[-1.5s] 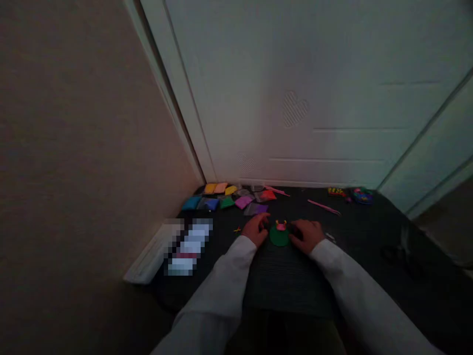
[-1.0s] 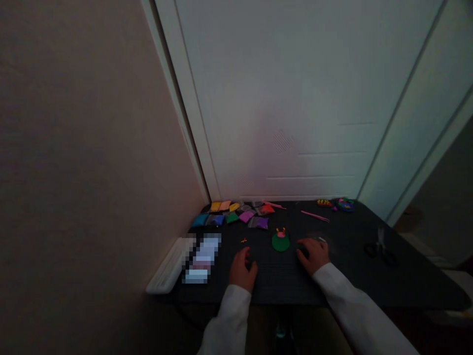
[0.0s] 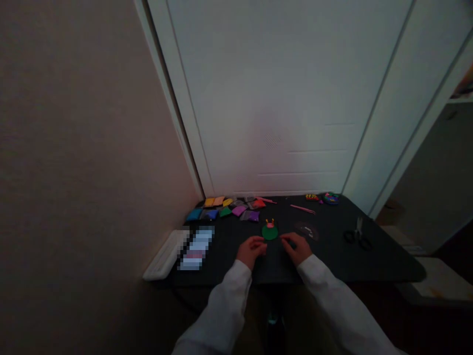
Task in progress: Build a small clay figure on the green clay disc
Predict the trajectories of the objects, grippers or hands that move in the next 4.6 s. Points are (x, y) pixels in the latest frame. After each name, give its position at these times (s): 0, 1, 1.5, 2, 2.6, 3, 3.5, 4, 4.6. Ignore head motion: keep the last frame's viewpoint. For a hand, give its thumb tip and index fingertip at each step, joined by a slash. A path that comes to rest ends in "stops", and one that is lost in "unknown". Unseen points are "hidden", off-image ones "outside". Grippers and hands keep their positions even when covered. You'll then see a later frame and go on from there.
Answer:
left hand: (264, 247)/(261, 242) (271, 248)/(268, 242) (271, 249)/(267, 243) (270, 248)/(265, 241) (269, 248)/(266, 242) (254, 238)/(255, 237) (249, 238)/(250, 237) stops
right hand: (284, 244)/(279, 241) (277, 250)/(275, 248) (277, 247)/(276, 245) (273, 249)/(270, 247) (271, 251)/(272, 250) (309, 235)/(305, 234) (291, 217)/(292, 220) (304, 214)/(305, 212) (301, 212)/(303, 217)

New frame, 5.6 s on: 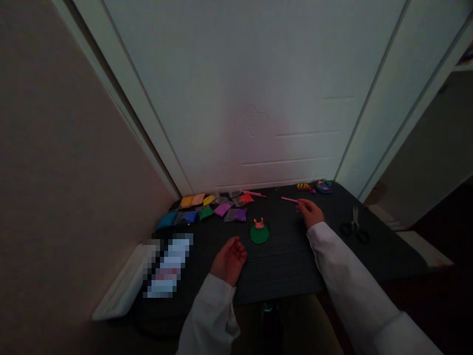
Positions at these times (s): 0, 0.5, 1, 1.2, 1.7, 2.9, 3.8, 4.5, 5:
right hand: (300, 203)/(299, 200) (299, 206)/(298, 204) (298, 206)/(298, 206) (296, 207)/(299, 209) (295, 208)/(300, 212) (298, 207)/(300, 204) (298, 214)/(291, 209) (293, 218)/(289, 216) (291, 218)/(289, 217)

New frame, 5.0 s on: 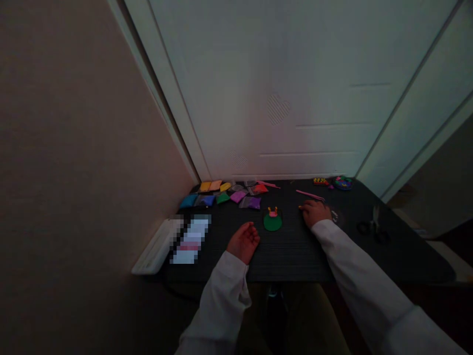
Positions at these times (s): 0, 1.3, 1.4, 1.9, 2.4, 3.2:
left hand: (249, 226)/(251, 224) (249, 226)/(251, 224) (249, 226)/(251, 224) (249, 226)/(251, 224) (239, 224)/(239, 221) (246, 211)/(245, 204)

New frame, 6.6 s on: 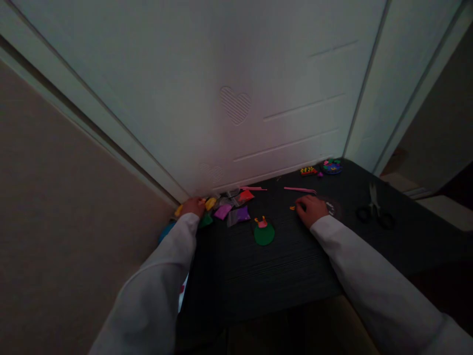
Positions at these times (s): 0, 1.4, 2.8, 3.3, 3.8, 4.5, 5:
bag of peach clay: hidden (193, 188) (254, 259) (249, 262) (250, 266) stops
left hand: (207, 203)/(205, 202) (198, 193)/(193, 190) (253, 273)/(249, 250) (244, 266)/(238, 248) (243, 267)/(239, 249) (243, 268)/(240, 251) (248, 272)/(245, 252)
right hand: (299, 205)/(297, 204) (298, 205)/(296, 204) (269, 260)/(268, 260) (265, 264)/(261, 263) (266, 267)/(261, 264) (266, 271)/(261, 266) (268, 267)/(265, 268)

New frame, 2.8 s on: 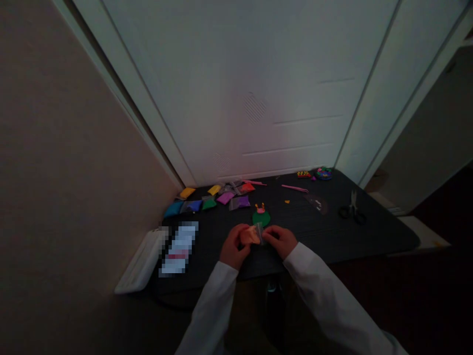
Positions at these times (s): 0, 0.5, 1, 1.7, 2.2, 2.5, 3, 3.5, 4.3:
bag of peach clay: (252, 235) (248, 236) (248, 239) (248, 239) (250, 240) (249, 240) (248, 239) (250, 236) (239, 227)
left hand: (250, 245)/(249, 227) (244, 238)/(239, 225) (242, 240)/(240, 227) (242, 240)/(241, 227) (247, 243)/(245, 228) (246, 243)/(244, 228) (246, 242)/(244, 229) (248, 240)/(243, 232) (246, 237)/(245, 235)
right hand: (265, 235)/(264, 237) (262, 236)/(258, 237) (262, 239)/(258, 238) (262, 242)/(258, 240) (264, 241)/(261, 241) (263, 241)/(261, 241) (261, 243)/(260, 242) (260, 242)/(258, 243) (249, 238)/(244, 238)

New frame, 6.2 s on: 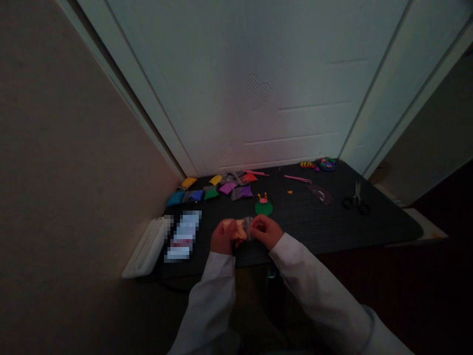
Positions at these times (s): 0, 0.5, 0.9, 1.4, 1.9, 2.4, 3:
right hand: (250, 229)/(253, 227) (252, 224)/(252, 228) (253, 225)/(253, 229) (250, 229)/(251, 235) (249, 230)/(250, 237) stops

